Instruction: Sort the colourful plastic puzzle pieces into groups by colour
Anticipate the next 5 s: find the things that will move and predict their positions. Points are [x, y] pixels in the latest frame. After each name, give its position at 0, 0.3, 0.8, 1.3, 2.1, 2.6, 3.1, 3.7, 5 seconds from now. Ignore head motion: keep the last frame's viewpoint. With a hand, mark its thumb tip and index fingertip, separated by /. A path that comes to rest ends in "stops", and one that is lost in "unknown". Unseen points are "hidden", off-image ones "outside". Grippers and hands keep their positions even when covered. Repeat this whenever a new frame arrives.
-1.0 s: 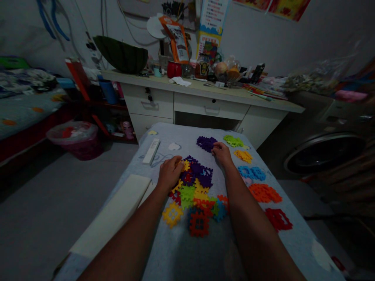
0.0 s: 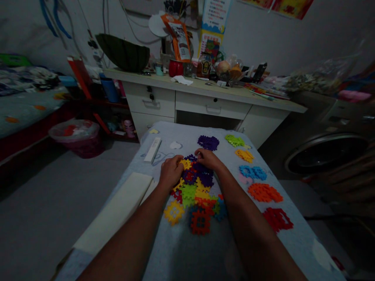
purple square frame piece: [193, 159] [201, 148] [206, 147] [204, 145] hidden hidden hidden hidden hidden
purple puzzle piece: hidden hidden hidden [200, 167] [199, 166] [210, 148] [221, 144] [215, 145] hidden
purple puzzle piece: hidden hidden hidden hidden hidden [208, 170] [208, 170] [208, 170] [212, 144]
right hand: [199, 161]/[194, 157] [207, 154]/[204, 151] [211, 150]/[210, 149] [208, 149]/[207, 147] [204, 166]/[200, 164] [214, 148]/[217, 146] [223, 148]/[224, 147] [220, 152]/[216, 148] [217, 146]/[217, 145]

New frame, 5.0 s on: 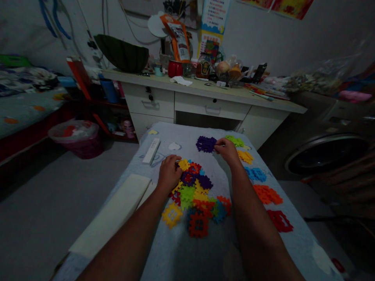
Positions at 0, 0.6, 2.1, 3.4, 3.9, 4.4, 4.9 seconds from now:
purple square frame piece: hidden hidden [177, 158] [199, 145] hidden hidden hidden
yellow square puzzle piece: [184, 165] [184, 165] [184, 165] [184, 165] [184, 165] [182, 168] [197, 154]
left hand: [178, 169]/[181, 159] [178, 169]/[182, 159] [166, 154]/[172, 153] [175, 156]/[178, 155] [171, 155]/[175, 154] [171, 155]/[176, 154] [179, 168]/[183, 160]
right hand: [215, 147]/[216, 146] [213, 149]/[208, 142] [182, 156]/[180, 158] [204, 146]/[204, 143] [193, 168]/[184, 162] [189, 171]/[183, 164] [203, 159]/[197, 151]

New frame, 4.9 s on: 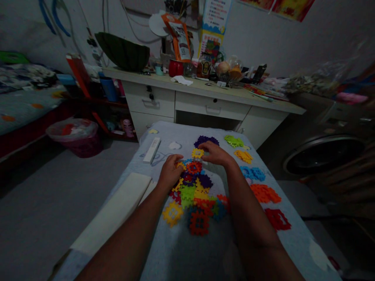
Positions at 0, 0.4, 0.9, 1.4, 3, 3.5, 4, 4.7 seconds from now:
yellow square puzzle piece: [198, 154] [230, 146] [237, 155] hidden hidden hidden hidden hidden
yellow puzzle piece: hidden hidden hidden [179, 168] [235, 150] [238, 152] [241, 155] hidden
left hand: [180, 167]/[184, 159] [180, 167]/[184, 160] [178, 165]/[181, 157] [173, 158]/[176, 155] [183, 160]/[184, 159] [184, 162]/[185, 160] [183, 163]/[184, 160] [186, 167]/[187, 165]
right hand: [203, 158]/[198, 150] [232, 150]/[232, 144] [238, 159]/[240, 154] [196, 166]/[191, 163] [239, 148]/[237, 146] unknown

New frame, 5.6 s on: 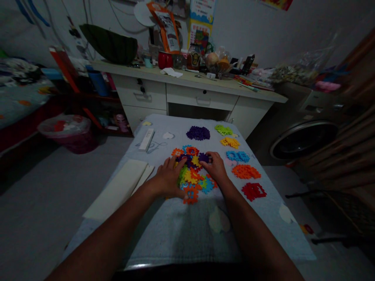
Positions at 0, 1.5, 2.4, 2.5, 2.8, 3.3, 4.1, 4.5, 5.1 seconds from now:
purple gear piece: [204, 158] [205, 143] hidden hidden hidden hidden hidden hidden hidden
orange square frame piece: [192, 151] [192, 151] [192, 151] [192, 151] [191, 149] [191, 151] [203, 145] [239, 156] [245, 168]
left hand: [186, 199]/[185, 161] [181, 154]/[181, 151] [182, 156]/[181, 150] [182, 156]/[182, 151] [180, 157]/[182, 150] [184, 156]/[183, 148] [180, 153]/[183, 153] [180, 155]/[182, 152] [181, 156]/[183, 153]
right hand: [201, 162]/[205, 154] [209, 142]/[209, 140] [196, 146]/[195, 142] [196, 148]/[194, 143] [194, 154]/[190, 152] [194, 146]/[191, 148] [202, 144]/[206, 151] [241, 157]/[240, 153] [249, 168]/[244, 162]

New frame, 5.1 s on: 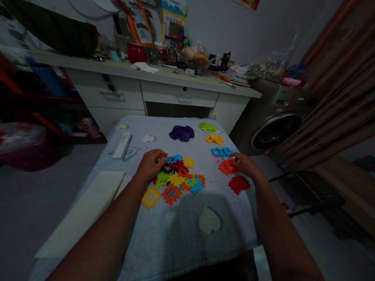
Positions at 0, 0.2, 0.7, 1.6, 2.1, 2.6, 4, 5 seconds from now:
yellow gear piece: [188, 162] [188, 162] [188, 162] [213, 138] [222, 137] [219, 140] hidden hidden
blue square frame piece: [171, 160] [171, 160] [171, 160] [171, 160] [171, 160] [171, 160] [206, 147] [213, 149]
right hand: [234, 163]/[229, 157] [233, 162]/[230, 156] [192, 168]/[186, 160] [216, 142]/[217, 136] [225, 137]/[226, 135] [224, 138]/[223, 137] [209, 151]/[206, 142] [209, 152]/[208, 147]

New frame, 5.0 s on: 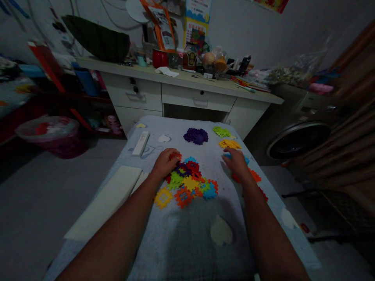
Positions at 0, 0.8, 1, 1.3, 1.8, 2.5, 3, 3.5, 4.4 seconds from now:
blue gear piece: [190, 160] [193, 159] [197, 159] [206, 154] [200, 164] [230, 157] [228, 158] hidden hidden
red square frame piece: hidden hidden hidden [203, 170] [203, 170] [203, 170] [203, 170] [205, 175] [263, 185]
right hand: [224, 158]/[222, 152] [199, 161]/[191, 156] [201, 159]/[197, 157] [210, 155]/[208, 153] [204, 161]/[202, 159] [236, 154]/[234, 152] [229, 152]/[228, 151] [210, 178]/[209, 179] [264, 184]/[262, 181]

